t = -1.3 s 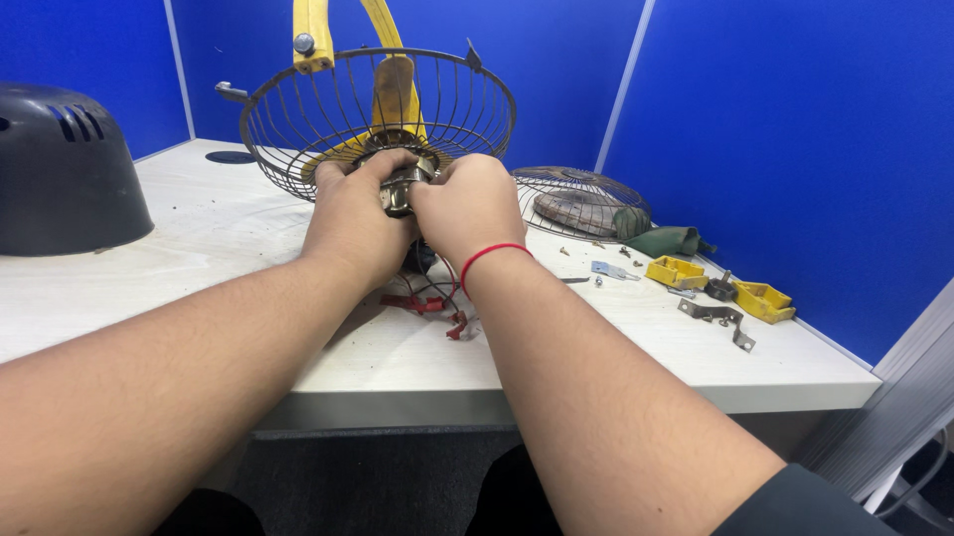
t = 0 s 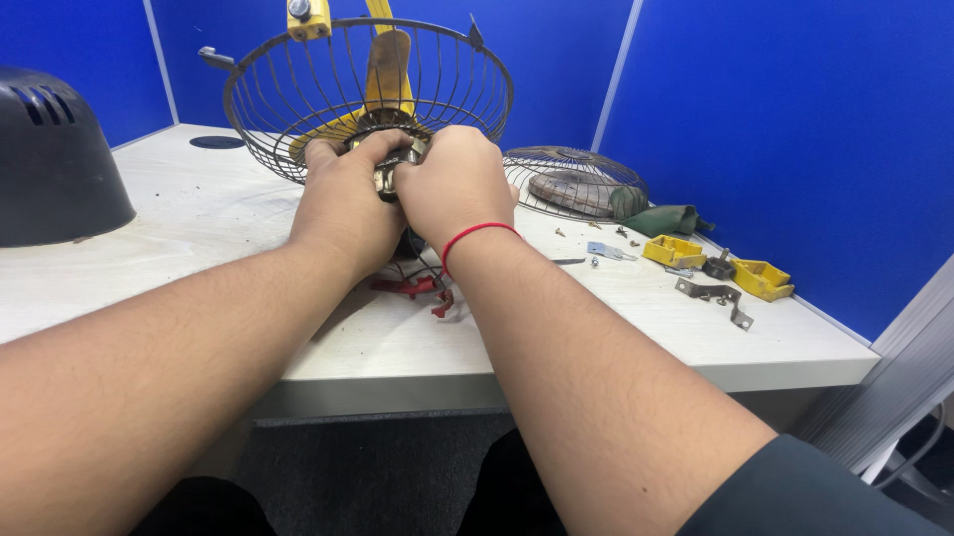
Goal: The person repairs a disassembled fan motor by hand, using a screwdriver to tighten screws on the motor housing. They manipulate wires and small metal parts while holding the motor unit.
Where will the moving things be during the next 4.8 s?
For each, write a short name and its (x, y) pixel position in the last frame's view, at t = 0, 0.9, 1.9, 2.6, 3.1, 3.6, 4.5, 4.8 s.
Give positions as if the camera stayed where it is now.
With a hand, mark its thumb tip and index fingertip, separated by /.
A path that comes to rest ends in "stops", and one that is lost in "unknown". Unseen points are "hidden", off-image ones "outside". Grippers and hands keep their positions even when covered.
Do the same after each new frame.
right hand: (407, 172)/(422, 178) (401, 170)/(412, 177) (398, 171)/(417, 178) (402, 179)/(418, 192) (557, 172)/(554, 189) (586, 262)/(591, 249) (411, 149)/(407, 153) (412, 135)/(409, 154)

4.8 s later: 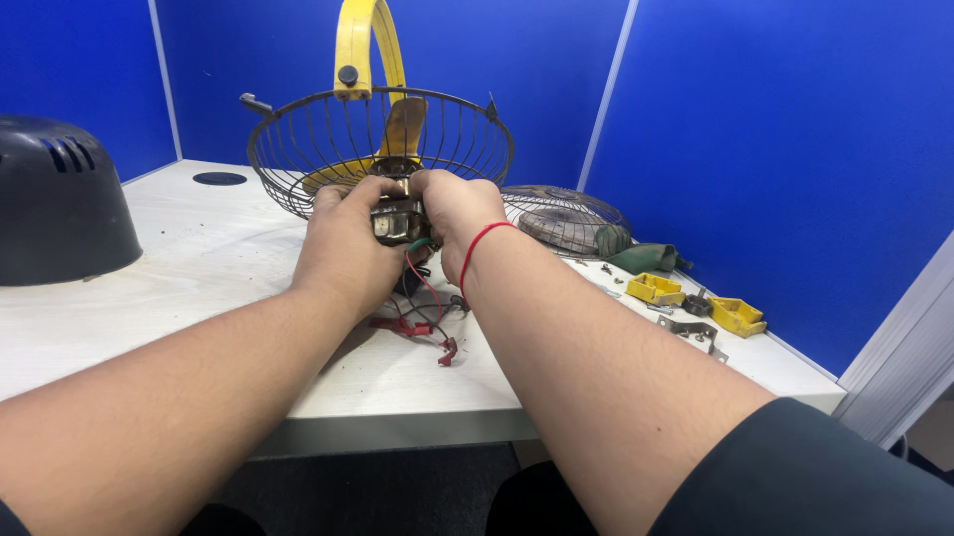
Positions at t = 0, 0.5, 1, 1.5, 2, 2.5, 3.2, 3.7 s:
fan motor assembly with wire guard and yellow blades: (394, 167) (395, 167) (385, 163) (290, 148) (299, 154) (310, 150) (297, 153) (297, 153)
left hand: (411, 243)/(398, 190) (406, 245)/(399, 190) (403, 238)/(378, 184) (322, 221)/(269, 170) (309, 233)/(265, 177) (310, 219)/(268, 174) (432, 297)/(427, 260) (424, 286)/(422, 271)
right hand: (413, 180)/(409, 196) (410, 176)/(408, 196) (433, 176)/(420, 192) (612, 247)/(608, 256) (651, 266)/(664, 267) (594, 319)/(594, 311) (440, 251)/(429, 246) (434, 267)/(423, 259)

